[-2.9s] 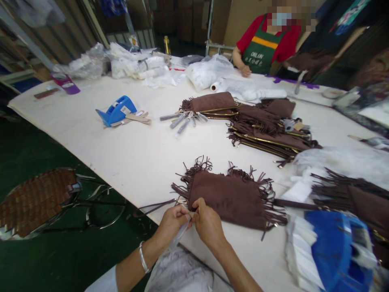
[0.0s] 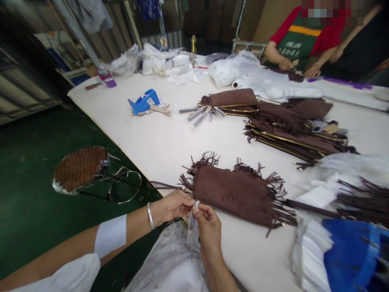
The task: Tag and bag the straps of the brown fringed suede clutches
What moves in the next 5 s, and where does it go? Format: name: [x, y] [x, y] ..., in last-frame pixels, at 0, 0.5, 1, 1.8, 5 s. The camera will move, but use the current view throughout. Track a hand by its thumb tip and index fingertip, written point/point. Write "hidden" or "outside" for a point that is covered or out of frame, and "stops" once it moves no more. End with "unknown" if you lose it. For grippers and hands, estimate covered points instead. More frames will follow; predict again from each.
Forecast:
brown fringed suede clutch: [234, 195] [234, 195] [234, 195] [234, 195] [222, 183]
short clear plastic sleeve: [193, 227] [192, 229] [193, 229] [189, 230] [190, 211]
left hand: [197, 204]/[193, 203] [196, 206]/[191, 208] [196, 208]/[193, 209] [197, 209]/[195, 211] [179, 193]/[181, 192]

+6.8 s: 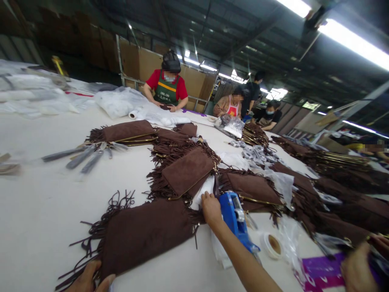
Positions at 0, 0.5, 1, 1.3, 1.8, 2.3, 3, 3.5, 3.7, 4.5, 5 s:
long clear plastic sleeve: hidden hidden hidden [213, 217] [201, 211] [180, 246] outside outside outside hidden hidden
right hand: [206, 201]/[203, 199] [209, 194]/[208, 196] [211, 192]/[209, 194] [213, 194]/[210, 197] [206, 219]/[201, 225] [188, 235]/[181, 240] [140, 283]/[150, 291] outside/[135, 291] outside outside outside

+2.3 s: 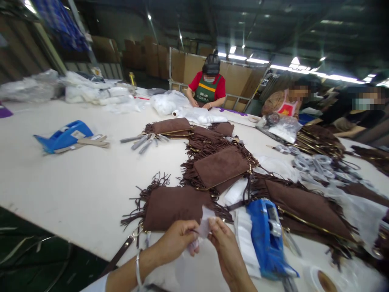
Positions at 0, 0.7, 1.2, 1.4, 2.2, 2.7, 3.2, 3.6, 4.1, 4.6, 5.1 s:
long clear plastic sleeve: [204, 226] [149, 266] outside [124, 289] outside outside outside outside outside outside outside
left hand: [200, 236]/[204, 239] outside outside outside outside outside outside outside outside outside outside
right hand: [212, 220]/[205, 223] [170, 238]/[176, 249] [163, 244]/[166, 244] [158, 247]/[164, 254] outside outside outside outside outside outside [135, 239]/[133, 239]

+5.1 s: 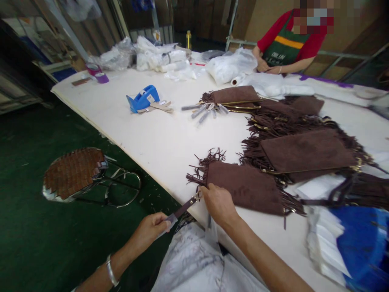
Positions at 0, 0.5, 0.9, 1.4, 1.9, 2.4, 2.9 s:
long clear plastic sleeve: [152, 238] [160, 240] [171, 230] [183, 217] [185, 222] [187, 223] [183, 226]
left hand: [170, 222]/[168, 228] [191, 207]/[189, 213] [201, 198]/[198, 205] [214, 190]/[209, 198] [207, 185]/[203, 195] [207, 193]/[203, 196] [209, 198]/[204, 201]
right hand: [207, 194]/[203, 193] [203, 192]/[202, 192] [205, 189]/[204, 191] [213, 191]/[205, 185] [213, 188]/[206, 182] [215, 189]/[207, 182] [208, 202]/[205, 205]

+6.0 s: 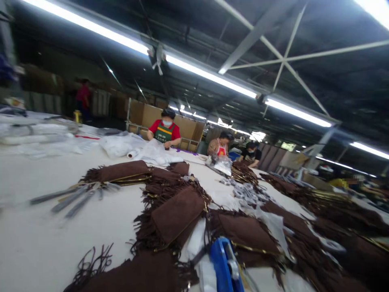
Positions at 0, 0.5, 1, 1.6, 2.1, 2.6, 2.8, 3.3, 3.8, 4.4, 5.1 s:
brown fringed suede clutch: [137, 277] [137, 277] [137, 277] [137, 277] [137, 277] [137, 277] [137, 277] [137, 277] [137, 277] [137, 277] outside

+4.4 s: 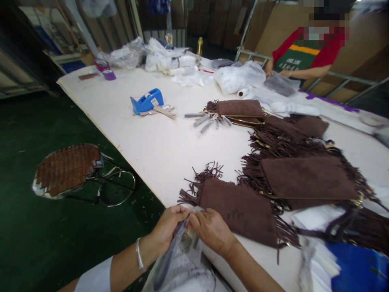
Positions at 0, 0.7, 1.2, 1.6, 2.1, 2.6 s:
long clear plastic sleeve: [172, 250] [179, 234] [179, 230] [176, 230] [167, 249] [171, 254]
left hand: [191, 214]/[190, 217] [189, 218]/[193, 219] [190, 221]/[192, 220] [190, 217]/[190, 220] [191, 218]/[190, 223] [193, 222]/[193, 228]
right hand: [194, 221]/[193, 223] [200, 217]/[191, 212] [199, 217]/[194, 213] [199, 216]/[195, 213] [199, 218]/[196, 216] [200, 218]/[196, 217]

